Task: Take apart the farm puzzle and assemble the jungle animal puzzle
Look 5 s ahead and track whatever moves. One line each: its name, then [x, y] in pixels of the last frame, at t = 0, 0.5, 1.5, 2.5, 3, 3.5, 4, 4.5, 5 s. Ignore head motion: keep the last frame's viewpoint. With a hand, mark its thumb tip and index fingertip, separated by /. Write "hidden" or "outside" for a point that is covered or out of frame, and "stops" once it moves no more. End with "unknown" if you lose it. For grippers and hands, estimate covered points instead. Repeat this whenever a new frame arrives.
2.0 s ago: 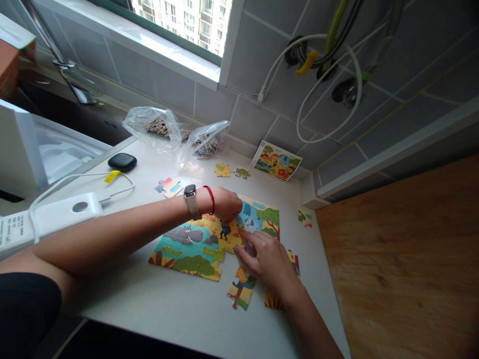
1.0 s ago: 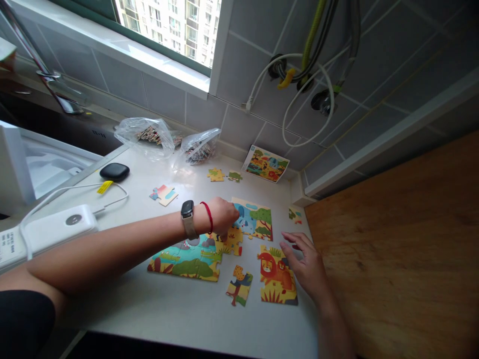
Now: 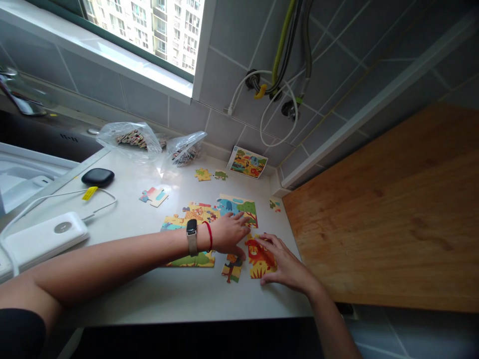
lion puzzle section: [262, 257] [262, 257] [254, 256] [247, 249] stops
left hand: [242, 258]/[249, 235] [250, 262]/[248, 235] [238, 257]/[240, 234] [235, 251]/[234, 226] [233, 247]/[236, 227] [229, 261]/[237, 228] [227, 271]/[243, 242] [216, 256]/[230, 236] [207, 250]/[229, 235]
right hand: [262, 281]/[255, 240] [265, 265]/[261, 234] [255, 265]/[252, 233] [249, 254]/[248, 228] [248, 250]/[248, 228] [247, 246]/[247, 227] [248, 255]/[242, 242] [241, 255]/[236, 241] [229, 252]/[230, 234]

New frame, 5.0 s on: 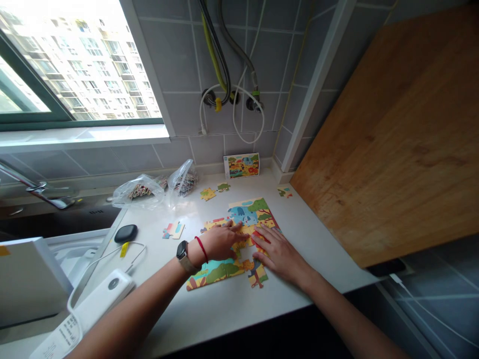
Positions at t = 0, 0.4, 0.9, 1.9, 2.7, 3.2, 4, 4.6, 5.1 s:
giraffe and tree puzzle piece: [256, 272] [256, 272] [256, 272] [256, 272] [256, 272] [251, 262] [252, 254] stops
left hand: [235, 259]/[249, 237] [243, 268]/[249, 237] [248, 298]/[245, 265] [245, 304]/[250, 283] [244, 306]/[252, 292] [233, 287]/[238, 279] [235, 288]/[239, 283] [241, 303]/[246, 297] [242, 301]/[246, 284]
right hand: [254, 253]/[250, 237] [253, 257]/[249, 234] [278, 257]/[272, 242] [268, 307]/[260, 292] [270, 301]/[258, 284] [257, 278]/[241, 252] [249, 260]/[251, 238] [247, 256]/[251, 247] [255, 257]/[252, 243]

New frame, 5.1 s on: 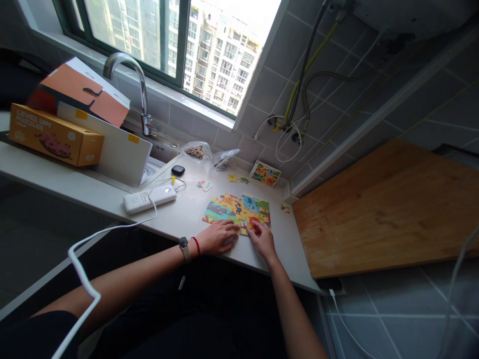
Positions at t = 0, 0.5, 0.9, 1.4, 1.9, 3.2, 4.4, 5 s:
giraffe and tree puzzle piece: [245, 228] [245, 228] [245, 225] [238, 199] [222, 184] [220, 195] stops
left hand: [232, 244]/[238, 238] [232, 245]/[237, 241] [234, 239]/[238, 238] [235, 200]/[235, 193] [223, 181]/[221, 181] [217, 195]/[218, 192] [221, 181]/[223, 180] [222, 186]/[224, 187]
right hand: [249, 229]/[250, 222] [244, 234]/[247, 220] [248, 226]/[251, 217] [243, 201]/[245, 202] [235, 186]/[234, 190] [224, 200]/[220, 197] [250, 187]/[247, 187] [277, 191]/[276, 192]

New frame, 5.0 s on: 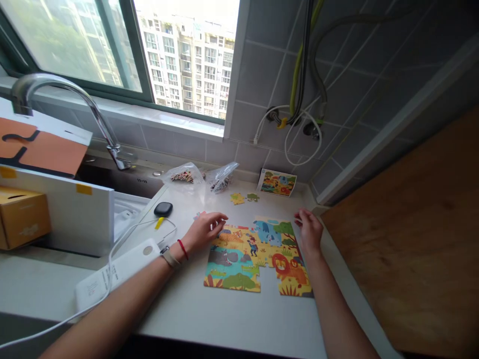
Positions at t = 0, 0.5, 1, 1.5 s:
lion puzzle section: [292, 274] [291, 275] [290, 274] [304, 288]
giraffe and tree puzzle piece: [227, 231] [225, 230] [224, 229] [235, 237]
large jungle puzzle section: [245, 254] [247, 253] [246, 250] [258, 263]
left hand: [224, 221]/[227, 221] [250, 285]/[261, 257] [262, 281]/[266, 247] [279, 298]/[280, 259]
right hand: [301, 210]/[298, 210] [272, 246]/[275, 229] [261, 253]/[262, 232] [276, 265]/[275, 243]

